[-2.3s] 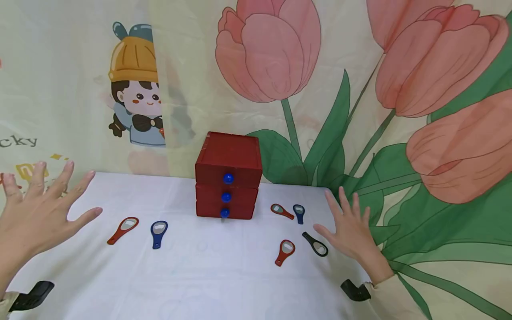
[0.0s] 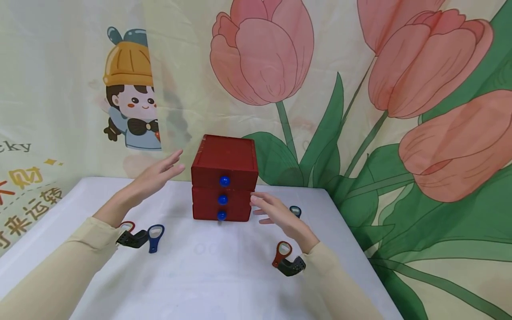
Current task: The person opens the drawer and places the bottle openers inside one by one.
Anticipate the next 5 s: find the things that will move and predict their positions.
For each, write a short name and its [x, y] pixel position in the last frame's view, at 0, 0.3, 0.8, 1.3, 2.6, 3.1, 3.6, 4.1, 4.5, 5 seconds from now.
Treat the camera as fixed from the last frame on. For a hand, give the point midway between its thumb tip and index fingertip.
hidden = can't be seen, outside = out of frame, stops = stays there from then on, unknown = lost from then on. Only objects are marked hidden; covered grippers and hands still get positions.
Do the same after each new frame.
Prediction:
red drawer with blue knob: [224, 178] [224, 178] [224, 178] [224, 178] [224, 180] [224, 182] [224, 186] [223, 191] [223, 193] [222, 197]
left hand: [180, 157] [185, 154] [196, 153] [196, 152] unknown
right hand: [249, 197] [239, 193] [227, 186] [220, 183] [220, 184] [218, 190] [218, 196] [217, 203] [217, 209] [217, 215]

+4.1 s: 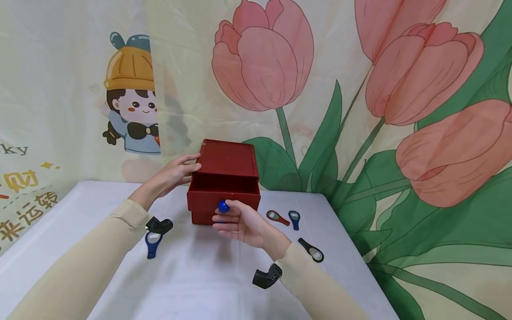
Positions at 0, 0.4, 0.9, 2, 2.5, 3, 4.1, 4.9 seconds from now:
right hand: [218, 207] [218, 213] [219, 219] [217, 222] [217, 222] [240, 232] [306, 232] [305, 244]

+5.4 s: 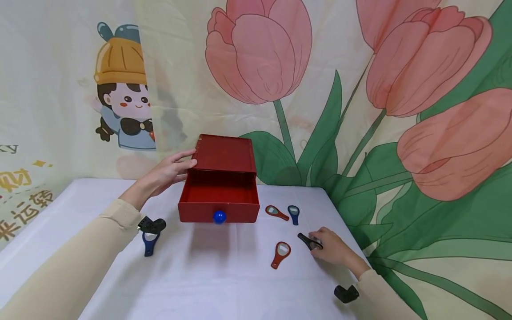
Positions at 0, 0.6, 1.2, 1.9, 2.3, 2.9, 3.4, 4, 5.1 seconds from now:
black bottle opener: [310, 242] [311, 242] [308, 226] [285, 189] [266, 178] [240, 178] [225, 182] [211, 191] [203, 200]
right hand: [308, 246] [309, 247] [305, 230] [284, 191] [263, 180] [239, 179] [223, 184] [211, 193] [203, 200]

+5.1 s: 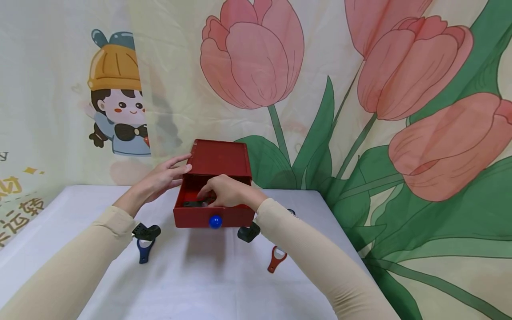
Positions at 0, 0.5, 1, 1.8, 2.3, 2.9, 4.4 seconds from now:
right hand: [199, 204] [211, 194] [248, 187] [287, 214] [283, 238] [276, 254] [283, 258]

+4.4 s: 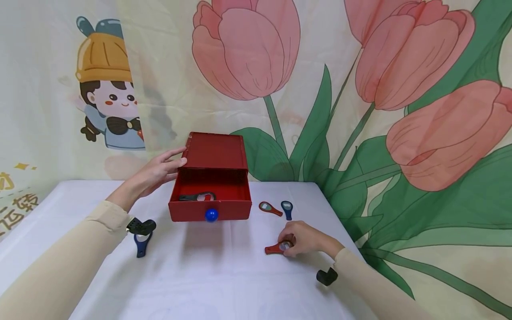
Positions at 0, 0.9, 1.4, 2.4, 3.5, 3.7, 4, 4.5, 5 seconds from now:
red bottle opener: [279, 248] [283, 192] [255, 178] [224, 187] [217, 198] stops
right hand: [280, 251] [285, 196] [258, 181] [226, 189] [218, 200] [218, 198] [221, 189] [245, 181] [258, 190]

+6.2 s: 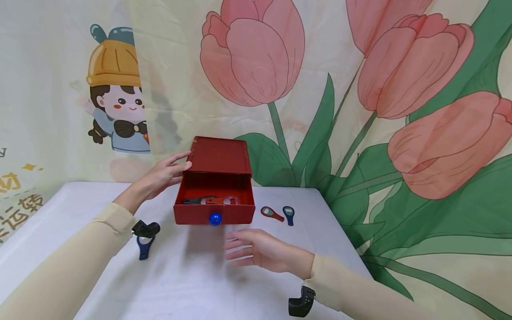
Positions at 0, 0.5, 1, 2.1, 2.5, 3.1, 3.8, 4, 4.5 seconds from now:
red drawer with blue knob: [214, 201] [214, 201] [214, 201] [216, 192] [217, 186] [217, 182] stops
right hand: [225, 237] [208, 222] [207, 219] [208, 203] [210, 194] [211, 188] [211, 184] [211, 184] [215, 188]

